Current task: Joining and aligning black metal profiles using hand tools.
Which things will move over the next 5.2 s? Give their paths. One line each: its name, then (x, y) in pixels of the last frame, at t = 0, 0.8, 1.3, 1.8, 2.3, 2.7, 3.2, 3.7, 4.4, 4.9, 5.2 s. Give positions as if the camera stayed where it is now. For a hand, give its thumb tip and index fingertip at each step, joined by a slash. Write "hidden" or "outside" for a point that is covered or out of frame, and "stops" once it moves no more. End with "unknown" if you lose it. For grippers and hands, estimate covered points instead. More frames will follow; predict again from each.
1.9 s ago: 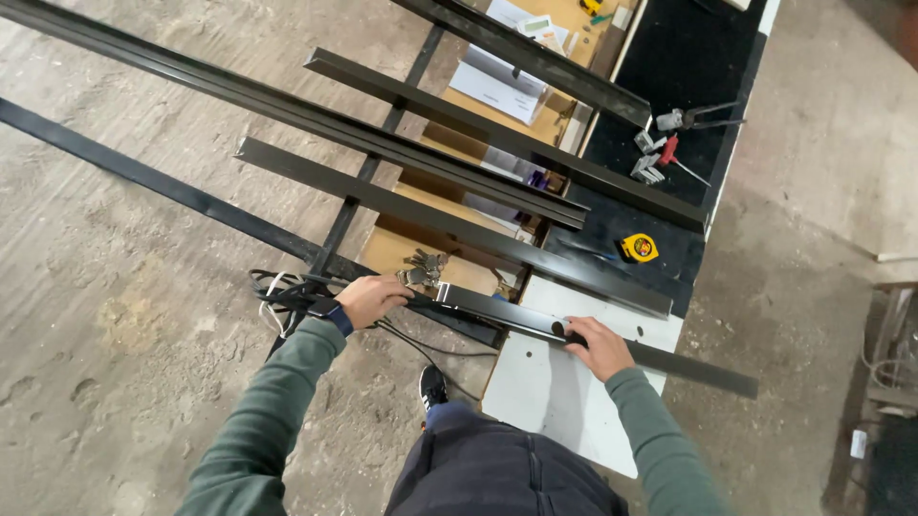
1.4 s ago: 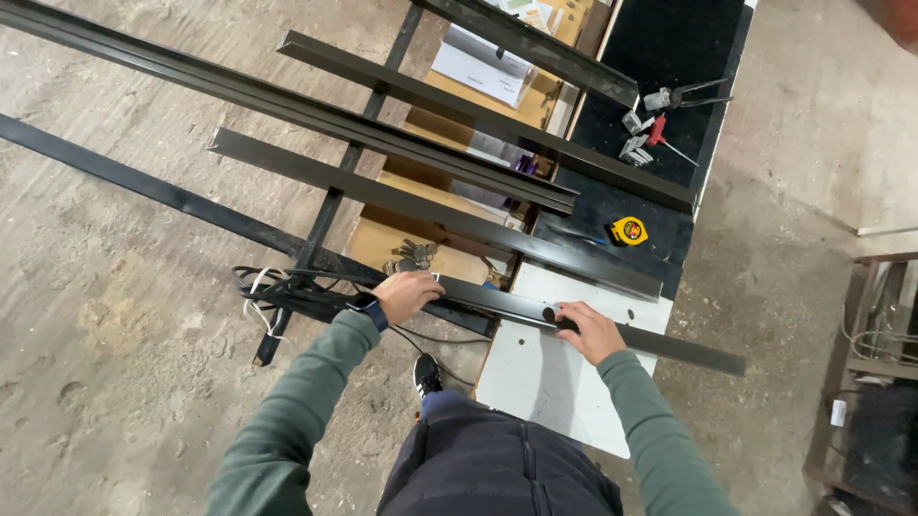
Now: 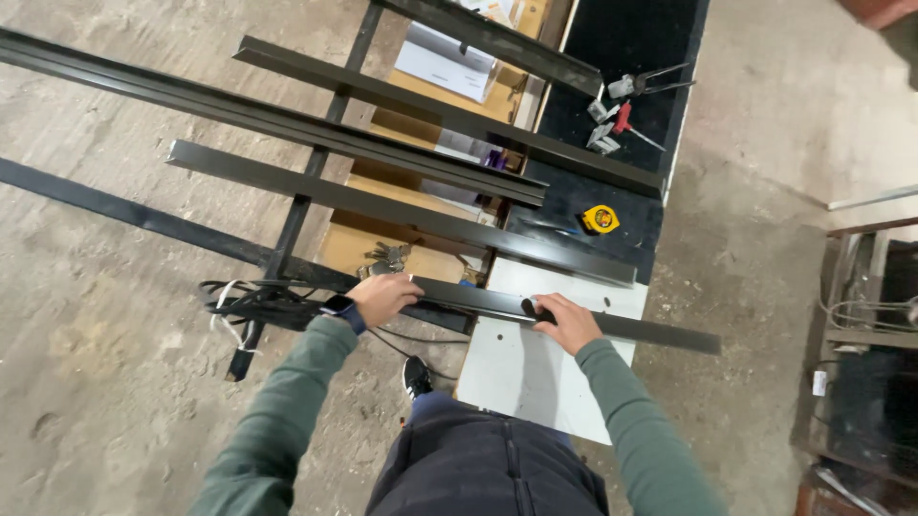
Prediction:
short black metal profile: (565, 315) (533, 302) (537, 299) (522, 309) (507, 317) (541, 313) (580, 325) (565, 313) (570, 327) stops
black steel pincers: (656, 82) (656, 82) (656, 82) (656, 82) (656, 82) (656, 82) (657, 57) (744, 230) (698, 337) stops
left hand: (412, 300)/(416, 291) (364, 291)/(372, 278) (384, 285)/(386, 275) (447, 312)/(450, 298) (521, 337)/(519, 300) (640, 328)/(616, 329) (664, 335)/(635, 332) (652, 320)/(638, 324) (636, 325)/(629, 334) stops
right hand: (536, 328)/(536, 301) (529, 319)/(533, 293) (530, 316)/(535, 290) (579, 335)/(590, 319) (587, 336)/(584, 318) (711, 142)/(718, 117) (662, 70)/(657, 50) (736, 234)/(725, 238) (699, 336)/(675, 332) stops

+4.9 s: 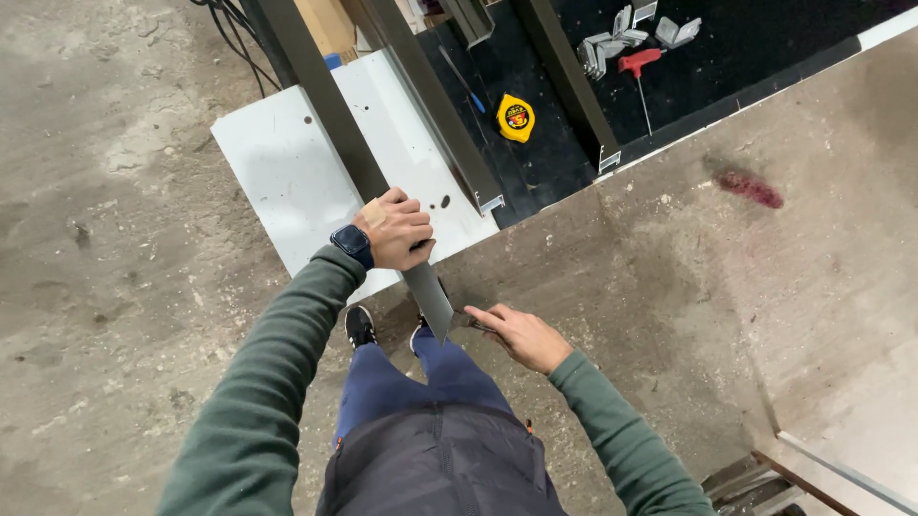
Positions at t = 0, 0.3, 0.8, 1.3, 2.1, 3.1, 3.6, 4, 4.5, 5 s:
short black metal profile: (353, 152) (355, 152) (353, 153) (356, 154) (356, 157) (361, 158) (357, 142) (284, 88) (263, 79) (252, 78)
black steel pincers: (482, 325) (483, 325) (481, 323) (537, 327) (480, 294) (518, 309) (447, 163) outside outside outside
left hand: (428, 242)/(414, 241) (429, 242)/(415, 242) (429, 242)/(412, 243) (430, 244)/(415, 246) (427, 243)/(418, 241) outside outside/(306, 8) (272, 18)/(284, 33) (276, 36)/(295, 50) (268, 34)/(291, 50)
right hand: (487, 337)/(467, 307) (484, 335)/(472, 307) (480, 328)/(485, 322) (539, 339)/(541, 333) (455, 313)/(463, 303) (498, 310)/(501, 320) (441, 171)/(442, 182) outside outside outside

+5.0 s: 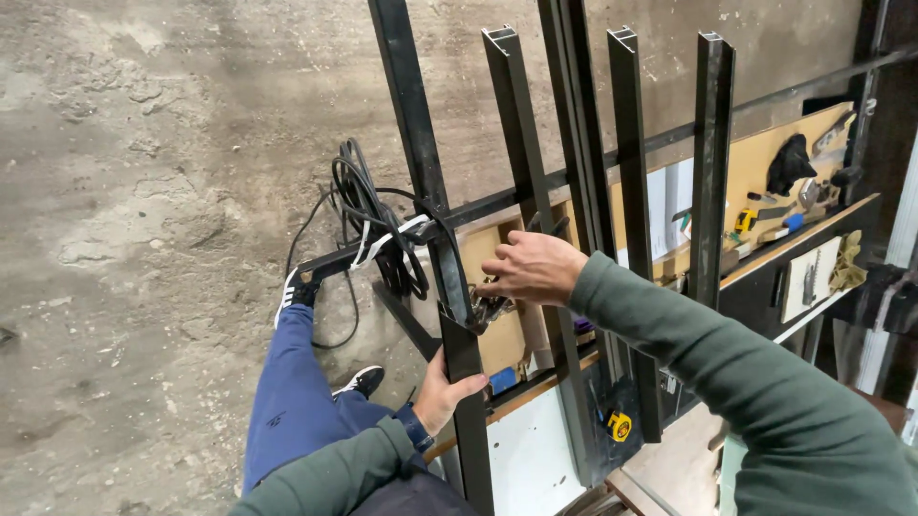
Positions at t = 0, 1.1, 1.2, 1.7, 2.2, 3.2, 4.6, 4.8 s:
short black metal profile: (472, 437) (475, 440) (473, 438) (472, 439) (470, 445) (505, 463) (514, 464) (503, 458)
black steel pincers: (505, 287) (512, 295) (511, 292) (515, 292) (531, 270) (503, 473) (506, 515) outside
left hand: (483, 378)/(474, 349) (488, 384)/(482, 352) (489, 384)/(485, 353) (491, 384)/(486, 351) (487, 386)/(485, 356) (484, 321)/(465, 276) (493, 413)/(536, 392) (470, 380)/(504, 378)
right hand: (506, 293)/(473, 287) (510, 308)/(505, 281) (507, 300)/(507, 279) (511, 288)/(507, 270) (533, 272)/(536, 254) (503, 480)/(511, 470) outside outside

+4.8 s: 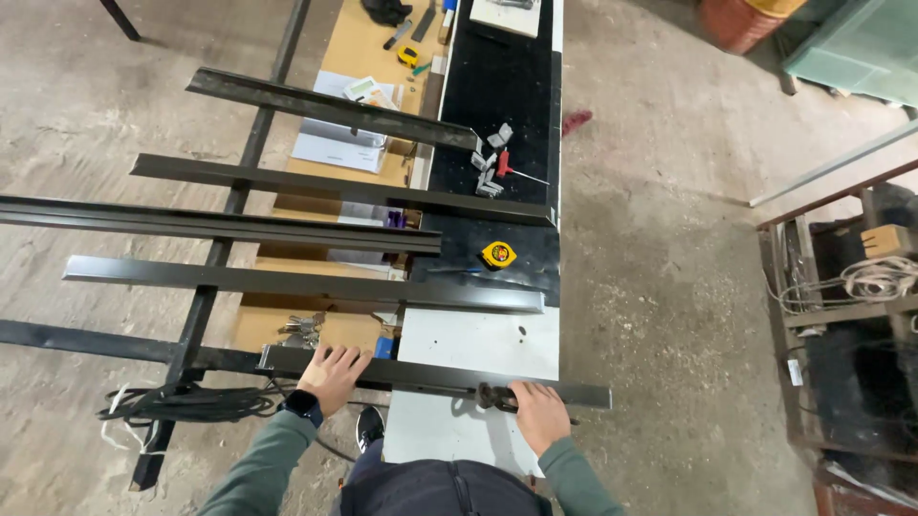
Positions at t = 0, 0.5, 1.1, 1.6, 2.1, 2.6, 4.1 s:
short black metal profile: (436, 380) (361, 343) (291, 322) (290, 312) (280, 235) (270, 73) (290, 71)
black steel pincers: (506, 398) (453, 370) (407, 353) (397, 337) (399, 258) (446, 307) (454, 323)
left hand: (349, 382)/(365, 352) (290, 359)/(312, 318) (219, 340)/(236, 300) (242, 325)/(265, 290) (224, 260)/(235, 216) (313, 104)/(302, 98) (325, 270)/(330, 247)
right hand: (518, 401)/(514, 390) (463, 369)/(458, 359) (419, 354)/(409, 336) (407, 337)/(400, 329) (405, 249)/(401, 237) (451, 310)/(446, 292) (450, 333)/(460, 319)

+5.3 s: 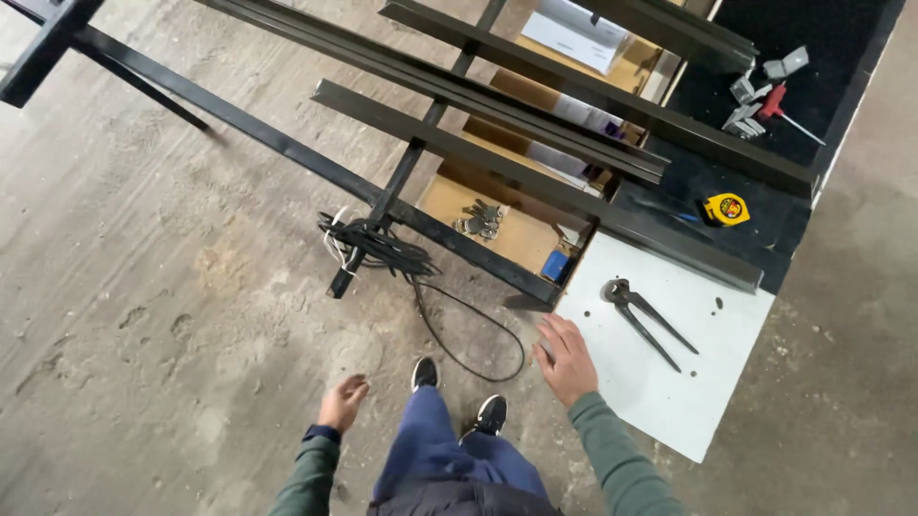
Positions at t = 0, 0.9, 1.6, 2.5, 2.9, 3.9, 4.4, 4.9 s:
black rubber gasket strip: (495, 378) (361, 353) (442, 360) (429, 456) (449, 475) outside outside (192, 414)
coil of black rubber gasket: (376, 247) (376, 247) (380, 261) (341, 267) (291, 250) stops
left hand: (368, 385)/(365, 376) (380, 367)/(386, 356) (401, 282)/(404, 282) (384, 345)/(390, 346) (304, 299)/(312, 310) outside outside unknown
right hand: (536, 347)/(541, 325) (523, 363)/(521, 343) (513, 360)/(524, 341) outside outside outside outside outside

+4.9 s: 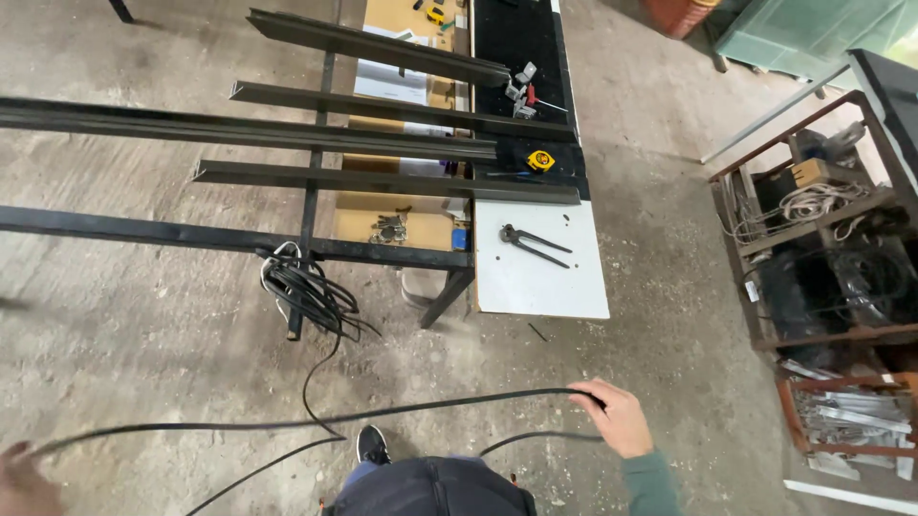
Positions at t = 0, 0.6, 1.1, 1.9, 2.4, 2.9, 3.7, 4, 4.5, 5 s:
black metal profile: (387, 182) (387, 182) (387, 182) (387, 182) (387, 182) (421, 192) (425, 198) (384, 178) (395, 187) (362, 199)
black rubber gasket strip: (316, 421) (396, 377) (490, 318) (512, 280) (371, 295) (131, 344) (232, 223) (233, 223) (245, 216) (205, 201)
right hand: (571, 398)/(570, 388) (511, 362)/(510, 352) (492, 326)/(492, 307) (516, 283)/(519, 266) (457, 225)/(453, 200) (441, 207)/(422, 192) (467, 214)/(456, 200) (404, 219)/(402, 197) (390, 227)/(385, 203) (375, 222)/(364, 193)

